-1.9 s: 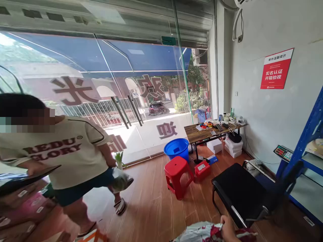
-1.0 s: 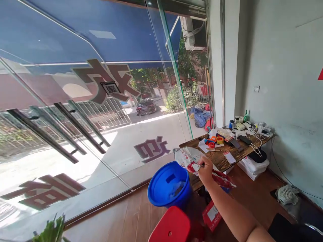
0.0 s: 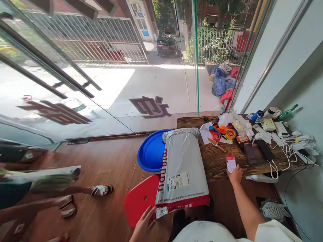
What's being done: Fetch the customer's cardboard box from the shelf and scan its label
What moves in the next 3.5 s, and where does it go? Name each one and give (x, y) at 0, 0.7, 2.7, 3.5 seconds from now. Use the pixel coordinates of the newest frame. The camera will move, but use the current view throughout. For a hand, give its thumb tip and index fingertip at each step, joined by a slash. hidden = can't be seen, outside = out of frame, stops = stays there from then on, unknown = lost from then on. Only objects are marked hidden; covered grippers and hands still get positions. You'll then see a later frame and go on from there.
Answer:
smartphone: (231, 164) (226, 185) outside outside
left hand: (154, 208)/(153, 206) outside outside outside
right hand: (226, 169)/(236, 165) (244, 181)/(224, 163) (183, 188)/(183, 208) (191, 202)/(184, 187)

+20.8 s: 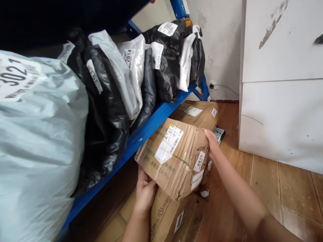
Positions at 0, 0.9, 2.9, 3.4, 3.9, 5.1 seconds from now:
worn cardboard box with green print: (174, 156) (177, 148) (194, 105) stops
flat cardboard box with storage bin drawing: (159, 218) (159, 218) (146, 235) (210, 240) outside (274, 199)
cardboard box with black Chinese characters: hidden hidden hidden hidden (163, 227) (175, 221)
right hand: (204, 130)/(199, 131) (212, 137)/(214, 132) (204, 204)/(202, 197) unknown

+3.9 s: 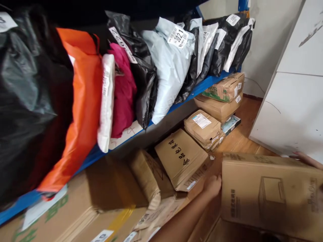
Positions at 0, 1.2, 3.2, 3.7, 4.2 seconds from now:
flat cardboard box with storage bin drawing: (270, 194) (263, 172) (274, 170) (273, 171) (257, 178)
cardboard box with black Chinese characters: (181, 158) (184, 164) outside (204, 236) (210, 231)
left hand: (222, 173)/(224, 185) (179, 132)/(172, 136) unknown
right hand: (294, 149)/(293, 160) (227, 197)/(227, 194) (213, 233)/(208, 210) (304, 159)/outside (271, 153)/(282, 149)

